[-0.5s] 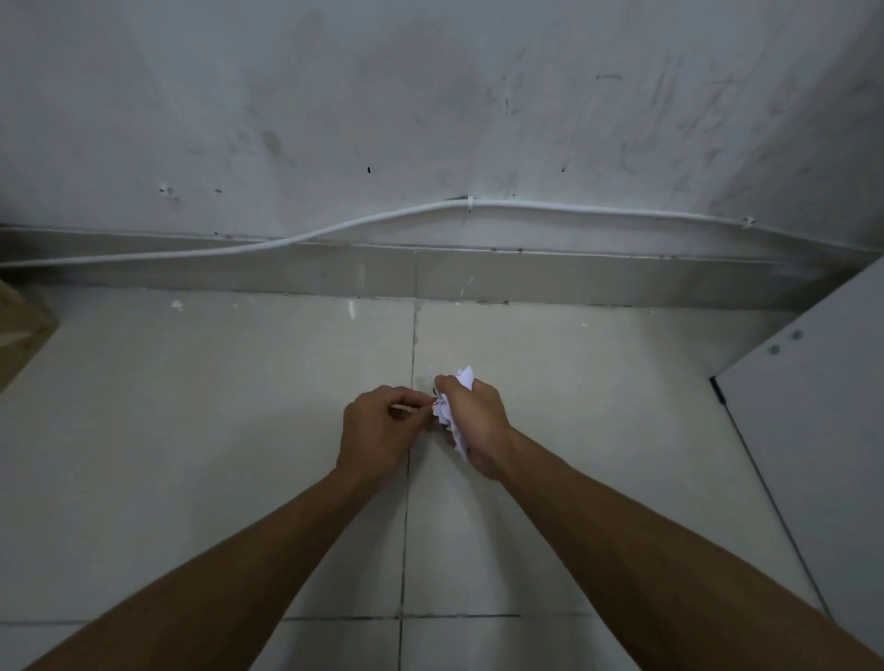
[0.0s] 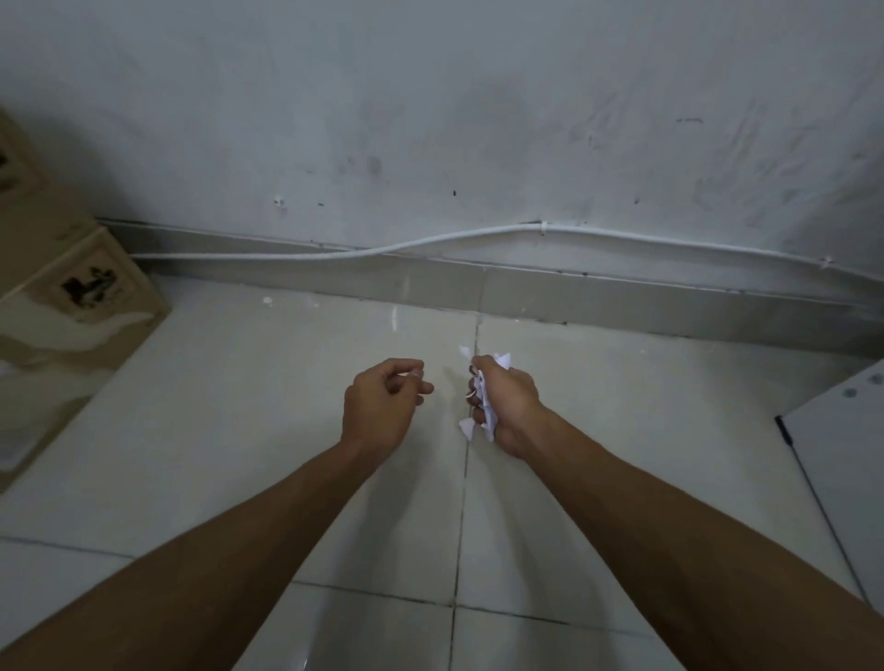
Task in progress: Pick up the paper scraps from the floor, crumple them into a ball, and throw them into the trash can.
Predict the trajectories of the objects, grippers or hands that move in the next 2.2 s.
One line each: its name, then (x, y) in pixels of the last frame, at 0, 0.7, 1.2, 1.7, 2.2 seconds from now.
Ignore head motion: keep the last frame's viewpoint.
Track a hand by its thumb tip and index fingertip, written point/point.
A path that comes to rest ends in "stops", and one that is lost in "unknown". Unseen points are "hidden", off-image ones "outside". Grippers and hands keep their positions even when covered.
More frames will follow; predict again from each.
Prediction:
bunch of white paper scraps: (485, 393) (467, 425) (381, 373) outside hidden
left hand: (412, 369)/(417, 362) (424, 430)/(431, 428) (331, 409)/(343, 404) outside unknown
right hand: (473, 364)/(474, 374) (457, 424)/(470, 430) (370, 370)/(384, 394) outside unknown

